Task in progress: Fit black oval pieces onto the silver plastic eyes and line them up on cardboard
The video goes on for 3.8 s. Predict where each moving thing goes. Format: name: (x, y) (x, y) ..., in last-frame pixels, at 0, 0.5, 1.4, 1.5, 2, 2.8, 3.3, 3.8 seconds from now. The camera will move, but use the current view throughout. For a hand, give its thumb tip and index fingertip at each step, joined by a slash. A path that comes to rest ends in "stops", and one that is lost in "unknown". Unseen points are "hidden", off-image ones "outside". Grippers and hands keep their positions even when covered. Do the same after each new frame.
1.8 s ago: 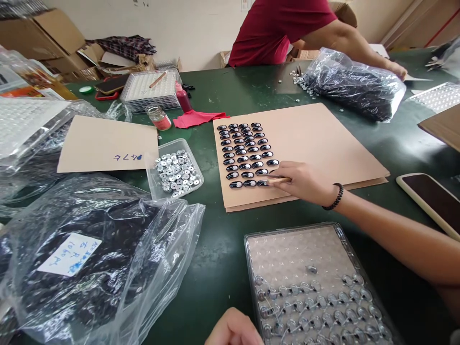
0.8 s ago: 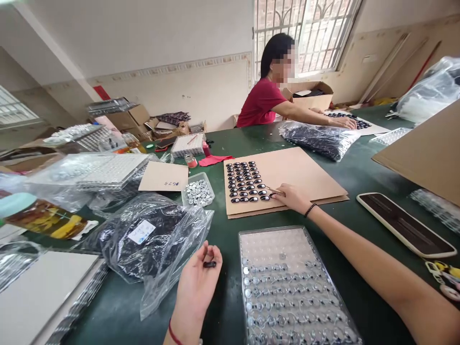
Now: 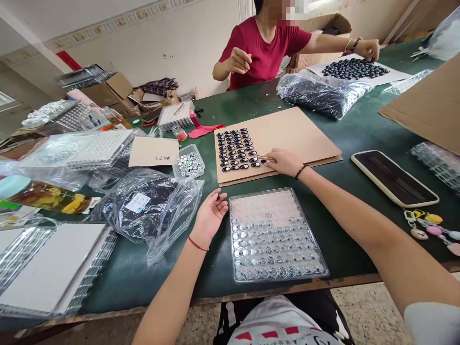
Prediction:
metal tweezers: (267, 160) (264, 162) (252, 151) (252, 150) (252, 145) (255, 156) (324, 121) (319, 124)
right hand: (266, 162)/(265, 160) (265, 164)/(264, 162) (251, 154)/(255, 156) (250, 153)/(255, 155) (251, 149)/(253, 152) (252, 161)/(254, 161) (323, 127)/(323, 130) (314, 133)/(317, 133)

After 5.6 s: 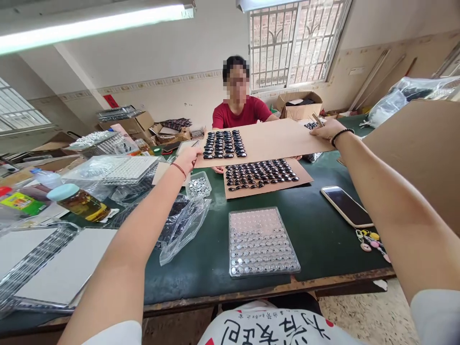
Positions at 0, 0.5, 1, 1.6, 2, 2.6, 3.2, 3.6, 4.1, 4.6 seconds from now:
cardboard sheet with rows of eyes: (262, 143) (268, 145) (266, 158) (263, 180) stops
metal tweezers: hidden hidden hidden (298, 166) (296, 168) (285, 189) (315, 206) (313, 206) stops
wooden stick with yellow tip: hidden hidden (318, 139) hidden hidden hidden hidden (290, 195) (265, 218) (264, 228)
left hand: (206, 151)/(204, 147) (209, 154)/(208, 151) (208, 170)/(210, 169) unknown

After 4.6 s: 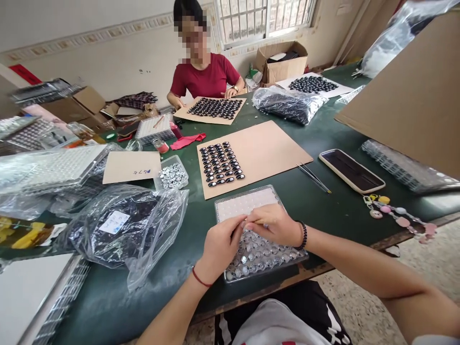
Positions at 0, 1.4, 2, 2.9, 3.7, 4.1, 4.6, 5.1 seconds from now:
wooden stick with yellow tip: (260, 224) (277, 196) (281, 199) (267, 222) (252, 204) (255, 204) (257, 158) (252, 169)
black oval piece: hidden (219, 221) (225, 221) (238, 220) (239, 224) (241, 228) (251, 169) (249, 174)
silver plastic eye: hidden (242, 206) (244, 206) (241, 220) (243, 223) hidden hidden hidden
left hand: (244, 227)/(250, 218) (223, 209)/(227, 205) (240, 219)/(237, 224) (245, 224)/(245, 215) (248, 228)/(248, 220) (249, 230)/(250, 222) (230, 217)/(234, 213) (232, 218)/(238, 216)
right hand: (248, 226)/(249, 227) (264, 200)/(260, 202) (267, 205)/(259, 207) (250, 224)/(246, 226) (249, 213)/(249, 215) (243, 226)/(240, 222) (253, 169)/(252, 168) (251, 172)/(251, 174)

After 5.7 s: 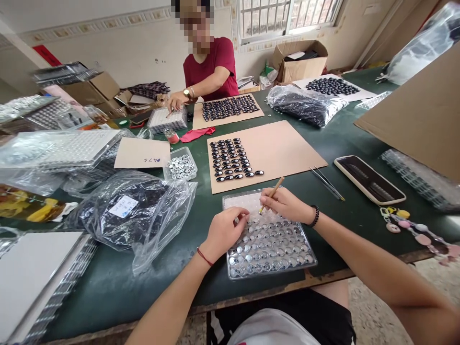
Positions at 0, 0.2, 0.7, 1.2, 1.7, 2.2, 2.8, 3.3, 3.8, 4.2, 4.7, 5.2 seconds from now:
wooden stick with yellow tip: (272, 195) (276, 201) (271, 222) (282, 216) (276, 219) (279, 223) (285, 214) (284, 207) (288, 196) (279, 202) (278, 204) (293, 196)
silver plastic eye: (261, 213) (254, 217) (248, 213) (248, 217) (251, 217) (247, 221) (246, 216) (248, 215) (260, 218) (254, 225) (254, 226) (263, 215)
left hand: (247, 218)/(250, 217) (258, 226)/(251, 214) (247, 215)/(250, 209) (249, 216)/(250, 212) (251, 220)/(253, 211) (245, 219)/(245, 228) (246, 218)/(248, 211) (250, 220)/(251, 214) (186, 191)/(186, 179) (167, 217)/(165, 203) (182, 205)/(176, 196) (154, 193)/(158, 194)
right hand: (261, 198)/(266, 207) (260, 205)/(261, 213) (260, 223)/(256, 225) (263, 214)/(258, 219) (258, 221)/(255, 225) (260, 225)/(254, 227) (267, 213)/(259, 215) (268, 208)/(262, 214) (279, 193)/(272, 207) (270, 202)/(264, 214) (268, 201)/(262, 212) (282, 193)/(274, 204)

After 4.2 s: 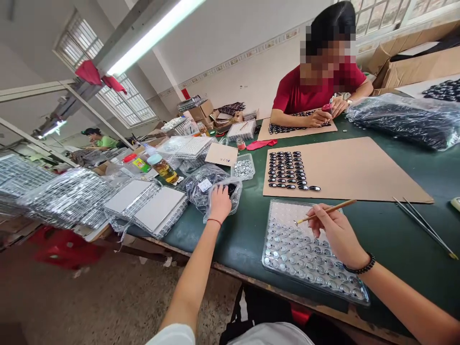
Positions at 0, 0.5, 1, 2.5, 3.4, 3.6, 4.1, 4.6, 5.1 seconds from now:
wooden stick with yellow tip: (326, 211) (324, 213) (343, 208) (334, 223) (323, 227) (321, 226) (316, 199) (312, 197) (344, 174)
black oval piece: hidden hidden hidden (288, 218) (290, 218) (287, 216) (288, 214) (290, 213) (330, 183)
handful of black oval pieces: hidden hidden hidden hidden hidden hidden (282, 215) (282, 213) (270, 214)
silver plastic eye: (295, 223) (296, 224) (306, 216) (298, 216) (296, 218) (294, 216) hidden hidden hidden
left hand: (228, 197)/(229, 188) (239, 193)/(236, 185) (225, 178)/(227, 179) (304, 224)/(301, 224) (300, 223)/(304, 216) (297, 218)/(301, 215) (300, 218)/(301, 215) (300, 219)/(303, 211) (281, 207)/(281, 198)
right hand: (315, 207)/(308, 218) (313, 205)/(307, 216) (330, 201)/(320, 211) (315, 216)/(312, 223) (306, 221)/(304, 226) (302, 220)/(299, 225) (308, 203)/(312, 214) (297, 213)/(301, 205) (334, 183)/(332, 181)

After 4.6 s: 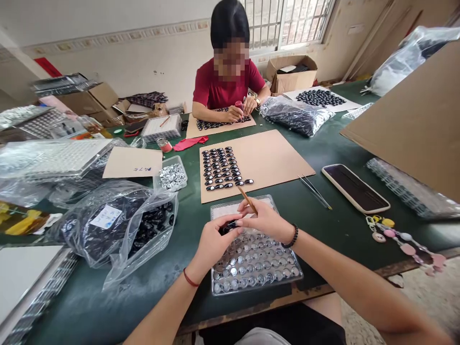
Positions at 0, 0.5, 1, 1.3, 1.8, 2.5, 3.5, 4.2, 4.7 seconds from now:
wooden stick with yellow tip: (248, 201) (268, 168) (249, 169) (246, 171) (248, 167) (276, 218) (342, 191) (336, 189) (332, 189)
black oval piece: (231, 225) (259, 178) (248, 174) stops
handful of black oval pieces: (224, 230) (211, 235) (209, 233) (208, 234) (212, 237) (219, 243) hidden hidden hidden
left hand: (242, 230)/(243, 218) (221, 223)/(220, 210) (220, 224)/(220, 210) (216, 212)/(220, 206) (222, 215)/(223, 217) (226, 218)/(222, 231) (238, 225)/(235, 232) stops
right hand: (238, 224)/(240, 213) (262, 178)/(261, 177) (252, 171)/(251, 175) (248, 174)/(249, 178) (248, 169)/(250, 173) (266, 219)/(271, 226) (336, 177)/(315, 143) (328, 176)/(307, 145) (323, 174)/(302, 149)

